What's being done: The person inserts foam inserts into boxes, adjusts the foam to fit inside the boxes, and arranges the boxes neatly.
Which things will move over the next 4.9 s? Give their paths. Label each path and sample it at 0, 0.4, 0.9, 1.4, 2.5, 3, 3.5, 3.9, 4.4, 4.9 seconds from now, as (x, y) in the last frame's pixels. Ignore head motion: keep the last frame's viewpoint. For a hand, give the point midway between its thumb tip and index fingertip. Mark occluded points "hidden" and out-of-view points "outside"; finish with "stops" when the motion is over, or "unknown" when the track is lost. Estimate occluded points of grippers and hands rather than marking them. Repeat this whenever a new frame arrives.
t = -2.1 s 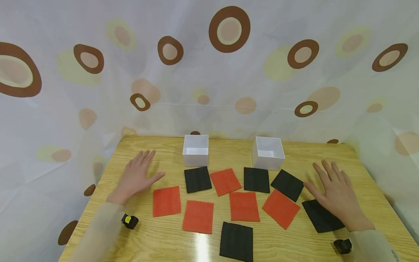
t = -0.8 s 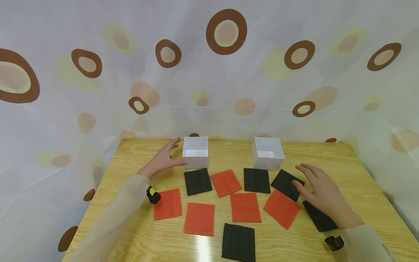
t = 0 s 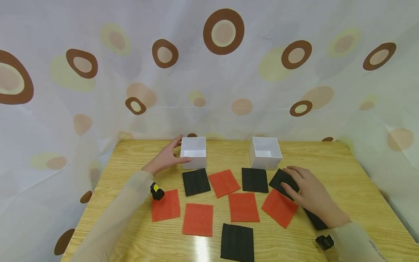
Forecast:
right hand: (285, 176) (281, 177) (259, 180) (240, 182) (197, 195) (185, 199) (182, 200) stops

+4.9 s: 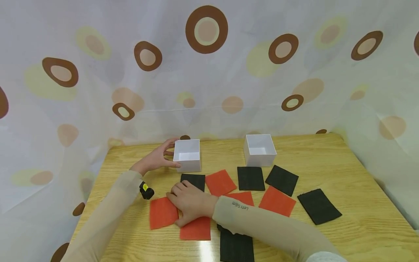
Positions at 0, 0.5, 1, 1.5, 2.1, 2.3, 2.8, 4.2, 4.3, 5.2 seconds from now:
red foam square: (164, 213) (171, 206) (187, 194) (195, 169) (190, 153) (188, 151) stops
right hand: (177, 206) (185, 199) (200, 189) (208, 167) (204, 153) (200, 151) (198, 149) (195, 153) (195, 152) (200, 157)

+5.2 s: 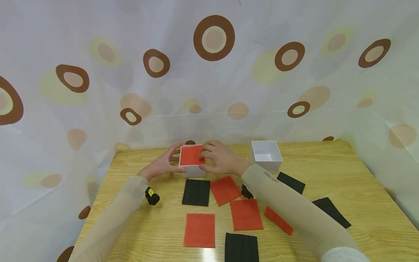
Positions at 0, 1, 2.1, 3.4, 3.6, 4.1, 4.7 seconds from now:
right hand: (205, 162) (202, 162) (205, 165) (204, 160) (208, 164) (219, 182) (220, 202)

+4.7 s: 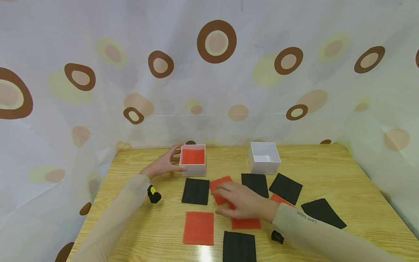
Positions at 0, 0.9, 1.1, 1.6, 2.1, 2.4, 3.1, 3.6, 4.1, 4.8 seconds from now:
red foam square: (198, 228) (198, 228) (198, 228) (199, 228) (200, 228) (200, 227) (200, 228) (199, 224) (203, 208) (203, 176)
right hand: (219, 200) (215, 221) (214, 223) (211, 225) (212, 225) (212, 224) (211, 222) (212, 218) (217, 204) (218, 175)

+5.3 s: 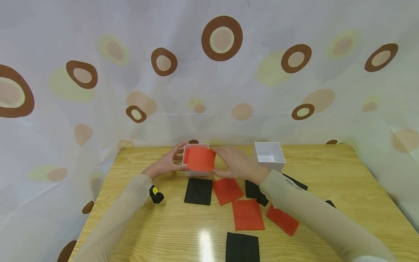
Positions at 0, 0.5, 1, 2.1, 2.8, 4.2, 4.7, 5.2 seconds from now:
red foam square: (201, 159) (197, 153) (196, 154) (196, 154) (196, 155) (193, 155) stops
right hand: (216, 158) (211, 152) (208, 152) (212, 161) (210, 162) (194, 170) (191, 162) (192, 159)

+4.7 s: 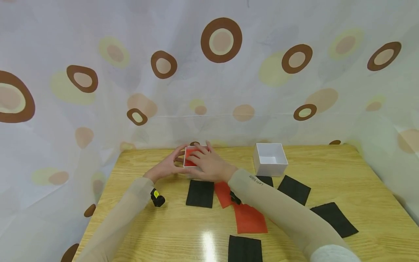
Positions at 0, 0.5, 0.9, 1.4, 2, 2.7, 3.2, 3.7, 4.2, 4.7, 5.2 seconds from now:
right hand: (192, 164) (193, 161) (195, 160) (205, 158) (204, 164) (198, 161) (210, 159) (231, 172) (255, 181) (262, 196) (262, 213)

